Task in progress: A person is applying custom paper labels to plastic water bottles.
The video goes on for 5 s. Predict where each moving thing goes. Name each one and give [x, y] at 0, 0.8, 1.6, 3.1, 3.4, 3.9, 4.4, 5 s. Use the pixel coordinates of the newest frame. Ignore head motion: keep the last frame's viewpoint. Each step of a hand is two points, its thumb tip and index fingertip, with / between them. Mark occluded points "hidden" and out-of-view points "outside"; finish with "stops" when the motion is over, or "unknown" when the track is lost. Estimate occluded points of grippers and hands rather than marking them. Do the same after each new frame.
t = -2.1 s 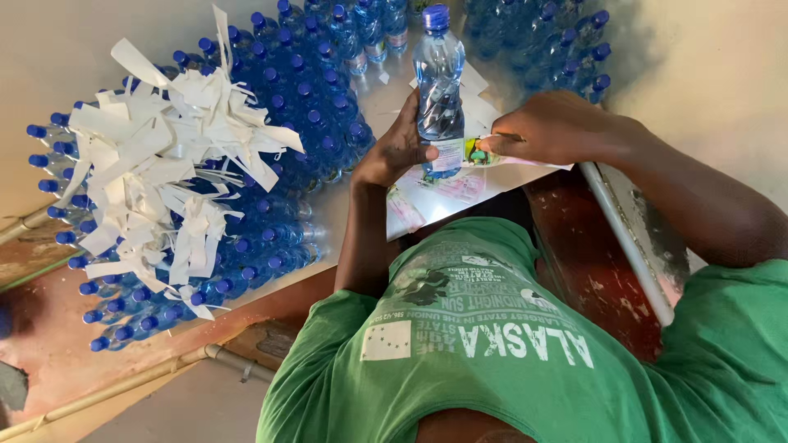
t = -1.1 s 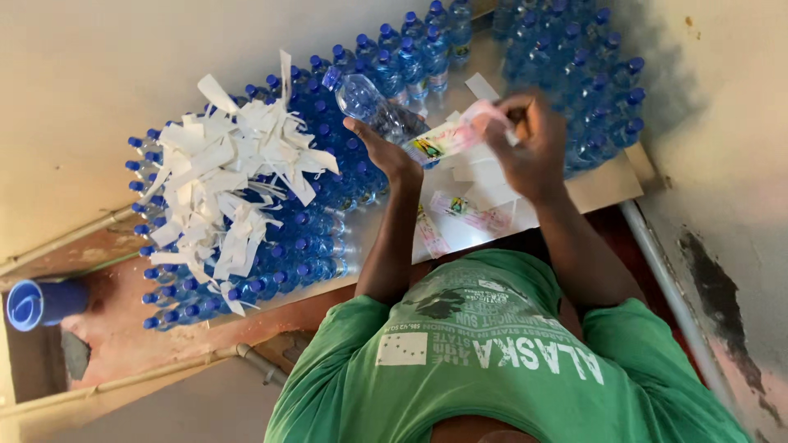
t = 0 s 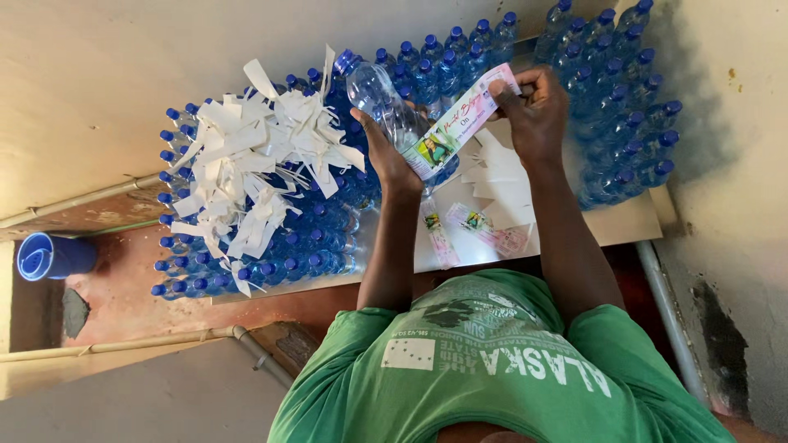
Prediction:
clear water bottle with blue cap: [394, 113] [364, 110] [354, 126] [358, 106] [352, 95] [341, 94] [344, 91] [344, 102]
pink printed label: [461, 121] [420, 129] [422, 132] [407, 116] [387, 109] [393, 114] [395, 108] [391, 118]
left hand: [356, 112]/[401, 101] [333, 120]/[387, 92] [337, 128]/[385, 111] [338, 111]/[374, 84] [339, 98]/[358, 81] [313, 105]/[360, 73] [321, 97]/[366, 69] [335, 91]/[368, 80]
right hand: [495, 85]/[510, 85] [426, 158]/[461, 105] [425, 127]/[433, 132] [428, 110]/[428, 91] [398, 154]/[398, 148] [420, 100]/[416, 97] [419, 84]/[416, 87] [407, 93]/[403, 99]

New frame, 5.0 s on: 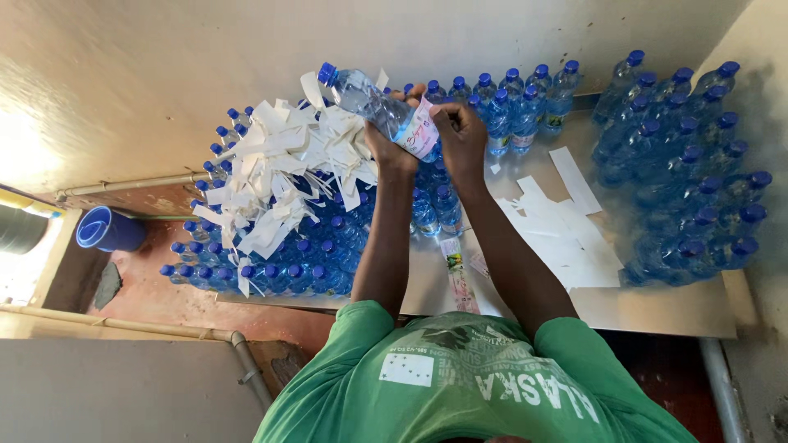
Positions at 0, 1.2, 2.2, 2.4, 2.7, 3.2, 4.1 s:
clear water bottle with blue cap: [378, 111] [361, 107] [498, 123] [559, 146] [553, 105] [544, 111] [544, 111]
pink printed label: [419, 129] [408, 132] [491, 164] [541, 164] [540, 151] [538, 134] [538, 134]
pink printed label: hidden hidden [513, 266] [513, 266] [513, 266] [502, 259] [493, 249]
left hand: [373, 101]/[405, 94] [347, 115]/[392, 98] [502, 173]/[473, 125] [520, 172]/[509, 161] [470, 229]/[467, 235] [458, 258]/[454, 248] [456, 237]/[455, 235]
right hand: [436, 103]/[432, 110] [414, 133]/[422, 121] [476, 167]/[507, 141] [522, 171]/[549, 164] [534, 137]/[559, 111] [483, 252]/[493, 242] [477, 262]/[486, 258]

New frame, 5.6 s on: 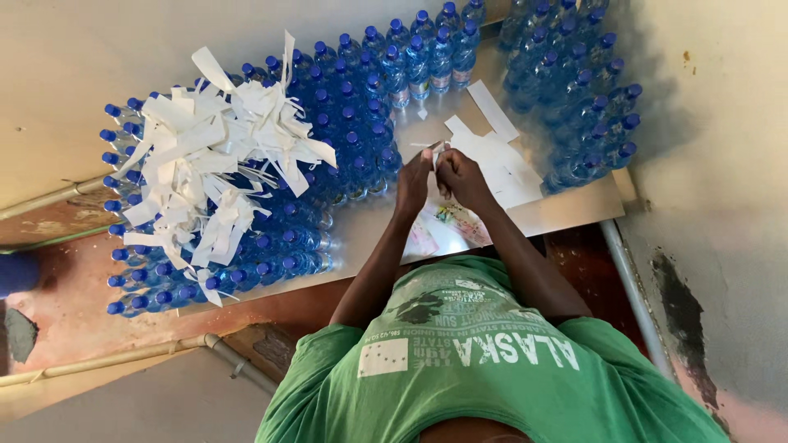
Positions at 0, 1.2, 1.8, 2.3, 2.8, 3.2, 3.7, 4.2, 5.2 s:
clear water bottle with blue cap: hidden hidden [535, 84] [492, 112] [459, 108] [458, 108] [458, 109] [462, 118] [466, 140]
pink printed label: [441, 166] [430, 131] [568, 145] [586, 132] [521, 158] [499, 162] [497, 163] [494, 161] [495, 175]
white label backing strip: [443, 169] [498, 156] hidden hidden hidden hidden hidden hidden hidden
left hand: [433, 145]/[444, 146] [403, 134]/[400, 132] [552, 93]/[521, 78] [487, 98]/[499, 92] [459, 162]/[455, 92] [462, 164]/[450, 90] [461, 161]/[452, 92] [460, 168]/[459, 98] [454, 115]/[459, 114]
right hand: [438, 159]/[434, 167] [535, 159]/[533, 159] [556, 149]/[561, 143] [561, 142]/[574, 137] [542, 150]/[538, 163] [515, 149]/[520, 155] [514, 150]/[518, 155] [510, 146]/[517, 151] [520, 176]/[529, 163]

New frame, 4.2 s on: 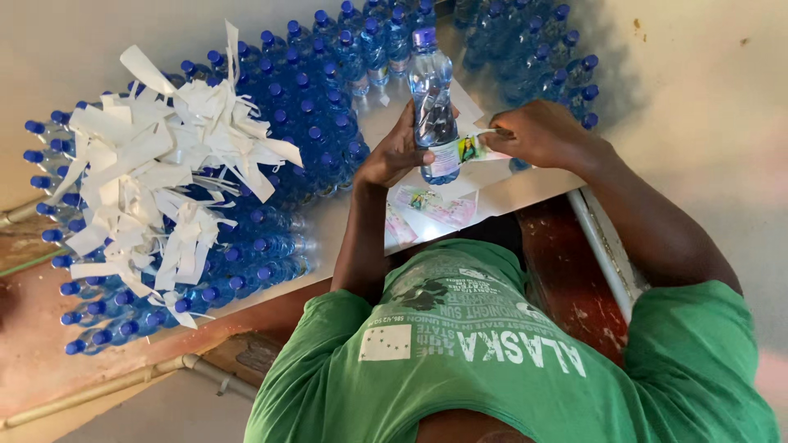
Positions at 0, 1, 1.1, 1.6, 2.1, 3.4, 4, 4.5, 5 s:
clear water bottle with blue cap: [433, 107] [440, 130] [430, 126] [408, 123] [405, 131] [367, 102] [359, 73] [365, 77] [365, 77]
pink printed label: [470, 149] [473, 163] [472, 161] [453, 177] [425, 167] hidden hidden [374, 97] [374, 97]
left hand: [438, 159]/[429, 86] [427, 105]/[430, 103] [418, 104]/[422, 101] [392, 116]/[391, 100] [370, 114]/[423, 116] [379, 78]/[367, 72] [372, 74]/[342, 47] [377, 154]/[367, 139] [378, 187]/[378, 176]
right hand: [484, 132]/[491, 136] [497, 161]/[503, 146] [506, 156]/[511, 143] [485, 178]/[489, 182] [443, 147]/[450, 139] [422, 213]/[423, 200] [416, 209]/[415, 201] [408, 220]/[410, 203] [417, 217]/[414, 206]

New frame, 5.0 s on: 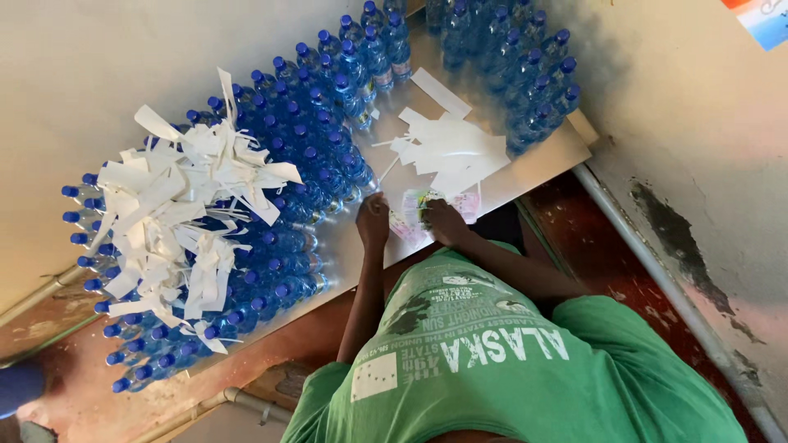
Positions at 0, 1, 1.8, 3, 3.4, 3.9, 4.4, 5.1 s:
clear water bottle with blue cap: hidden hidden hidden hidden [451, 31] [438, 75] [356, 121] [338, 146]
pink printed label: [446, 206] [435, 194] [418, 176] [392, 137] [500, 131] [523, 108] [443, 154] [428, 167]
white label backing strip: hidden hidden [420, 177] [444, 137] hidden hidden hidden hidden
left hand: [382, 201]/[381, 190] [418, 184]/[413, 181] [426, 170]/[419, 154] [382, 138]/[379, 138] [468, 57]/[436, 52] [431, 73]/[428, 85] [396, 162]/[367, 109] [386, 181]/[362, 119]
right hand: [426, 225]/[422, 215] [449, 187]/[450, 185] [416, 172]/[418, 175] [446, 149]/[467, 118] [501, 121]/[511, 111] [510, 103]/[512, 102] [458, 143]/[475, 150] [439, 156]/[472, 159]

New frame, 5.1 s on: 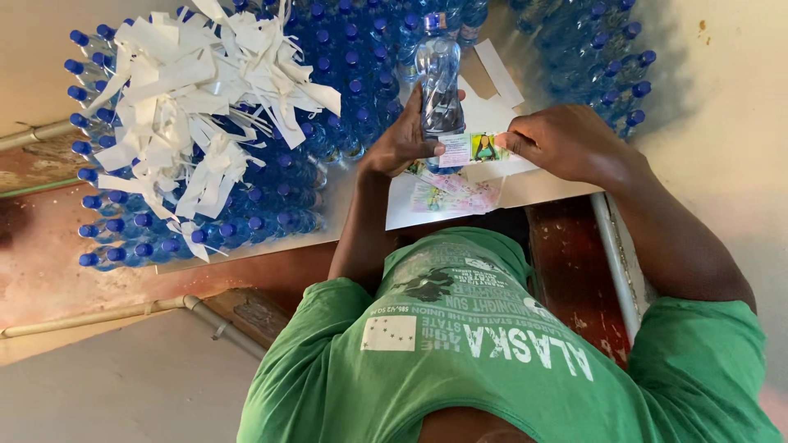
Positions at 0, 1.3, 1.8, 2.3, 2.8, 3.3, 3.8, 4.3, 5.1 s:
clear water bottle with blue cap: [441, 92] [458, 100] [453, 96] [468, 106] [469, 29] [453, 10] [453, 10] hidden hidden
pink printed label: [480, 148] [450, 156] [455, 133] [453, 169] hidden hidden hidden hidden hidden
pink printed label: hidden hidden hidden hidden [433, 181] [429, 179] [451, 183] [455, 186] [442, 185]
left hand: [444, 148]/[435, 75] [426, 104]/[454, 94] [382, 73]/[389, 53] [390, 85]/[425, 65] [474, 49]/[461, 20] [449, 48]/[428, 1] [442, 149]/[436, 128] [395, 178]/[396, 177] [449, 160]/[439, 149]
right hand: [501, 140]/[530, 155] [480, 138]/[487, 103] [444, 149]/[467, 108] [476, 160]/[427, 169] [452, 198]/[455, 194] [439, 192]/[439, 181] [458, 177]/[462, 176] [442, 204]/[447, 187] [437, 172]/[436, 174]

